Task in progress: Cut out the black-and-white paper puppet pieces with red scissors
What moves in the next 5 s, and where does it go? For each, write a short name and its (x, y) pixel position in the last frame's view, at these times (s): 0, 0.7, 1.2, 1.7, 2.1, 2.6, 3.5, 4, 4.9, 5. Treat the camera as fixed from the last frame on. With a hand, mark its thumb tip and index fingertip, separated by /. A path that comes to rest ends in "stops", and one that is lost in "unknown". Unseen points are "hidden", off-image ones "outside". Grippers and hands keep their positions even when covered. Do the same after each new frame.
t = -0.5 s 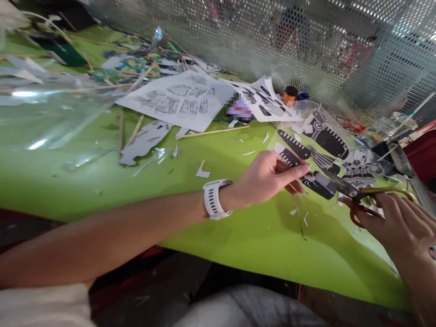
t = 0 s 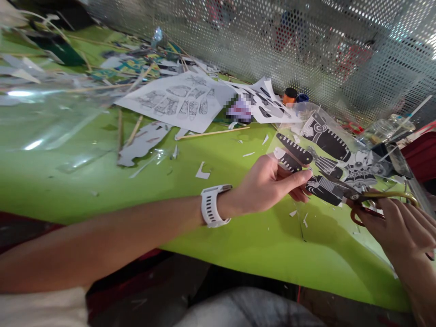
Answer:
red-handled scissors: (357, 196) (359, 194) (345, 190) (348, 190) (345, 192) (342, 197) (338, 204) stops
clear sheet of black-and-white puppet pieces: (327, 159) (322, 167) (318, 170) (319, 172) (327, 173) (323, 163) (326, 159) (325, 162) stops
left hand: (324, 179)/(305, 195) (317, 185)/(307, 200) (317, 187)/(310, 194) (314, 193)/(307, 197) (318, 200)/(313, 195) (312, 180)/(301, 170) (317, 179)/(304, 177) (314, 174)/(299, 175) (312, 174)/(292, 167) (311, 174)/(291, 167)
right hand: (352, 205)/(367, 204) (329, 203)/(337, 198) (319, 203)/(327, 195) (322, 202)/(328, 194) (319, 206)/(323, 197) unknown

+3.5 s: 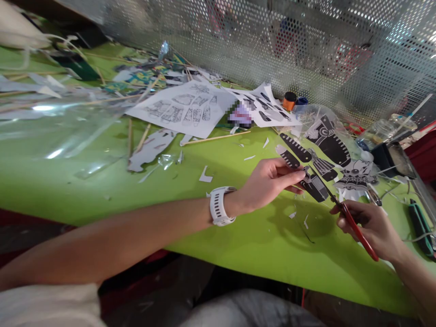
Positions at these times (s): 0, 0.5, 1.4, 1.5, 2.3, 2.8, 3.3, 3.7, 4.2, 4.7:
clear sheet of black-and-white puppet pieces: (325, 161) (324, 163) (323, 164) (323, 164) (319, 163) (316, 163) (318, 165) (314, 175) (314, 176) (315, 181)
left hand: (315, 180)/(303, 179) (313, 176)/(299, 177) (311, 175)/(292, 169) (310, 176)/(291, 169) (309, 180)/(300, 164) (312, 174)/(298, 163) (304, 171)/(297, 160) (303, 166)/(305, 150) (306, 169)/(307, 152) (308, 176)/(311, 158)
right hand: (329, 223)/(329, 221) (327, 223)/(335, 224) (330, 224)/(331, 224) (329, 224)/(332, 225) (334, 223)/(335, 222) (332, 223)/(338, 223) (328, 218)/(336, 220) (329, 222)/(334, 220) (334, 242)/(334, 223) (330, 226)/(334, 227)

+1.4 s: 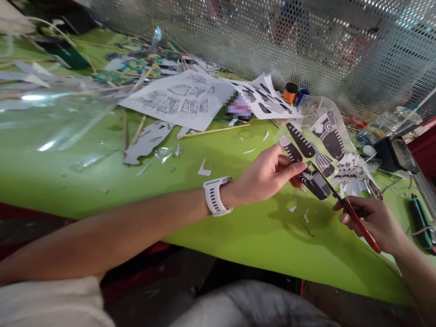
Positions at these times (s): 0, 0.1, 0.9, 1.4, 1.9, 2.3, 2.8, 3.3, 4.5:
clear sheet of black-and-white puppet pieces: (325, 157) (325, 158) (320, 157) (318, 157) (319, 159) (315, 169) (316, 170) (316, 175) (316, 176)
left hand: (312, 169)/(293, 163) (311, 169)/(292, 163) (310, 174)/(301, 158) (313, 168)/(298, 157) (305, 165)/(298, 154) (304, 160)/(307, 144) (307, 162)/(309, 145) (310, 170)/(312, 151) (311, 170)/(311, 152)
right hand: (330, 218)/(331, 218) (329, 218)/(331, 220) (334, 217)/(335, 216) (332, 217)/(338, 217) (328, 212)/(336, 214) (329, 217)/(334, 214) (334, 236)/(334, 217) (330, 220)/(334, 221) (326, 216)/(336, 220)

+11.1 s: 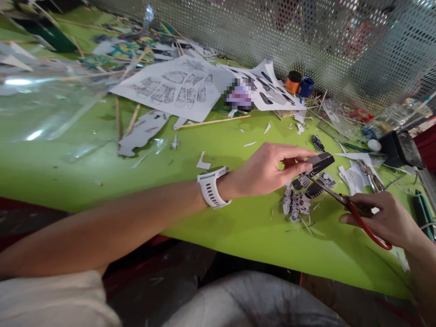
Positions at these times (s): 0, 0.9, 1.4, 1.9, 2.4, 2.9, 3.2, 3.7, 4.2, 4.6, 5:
red-handled scissors: (346, 201) (348, 200) (348, 197) (355, 189) (355, 187) (355, 186) (355, 187) (356, 187) (362, 184) (362, 184) (350, 187)
small black puppet cutout: (320, 163) (315, 155) (309, 162) (293, 144) (283, 138) (286, 134) (285, 134) (293, 137) (319, 159) (320, 177) (306, 170)
left hand: (312, 168)/(320, 157) (308, 160)/(310, 156) (312, 174)/(310, 175) (292, 156)/(289, 158) (283, 145)/(279, 149) (278, 142)/(284, 144) (279, 144)/(284, 144) (287, 146)/(292, 143) (305, 172)/(315, 159) (311, 182)/(309, 173) (307, 169)/(303, 158)
right hand: (335, 217)/(348, 218) (337, 218)/(357, 218) (337, 213)/(349, 214) (341, 197)/(351, 205) (341, 194)/(352, 204) (342, 194)/(352, 204) (341, 194)/(351, 204) (341, 194)/(353, 204) (343, 190)/(358, 203) (345, 190)/(347, 198) (337, 201)/(343, 200)

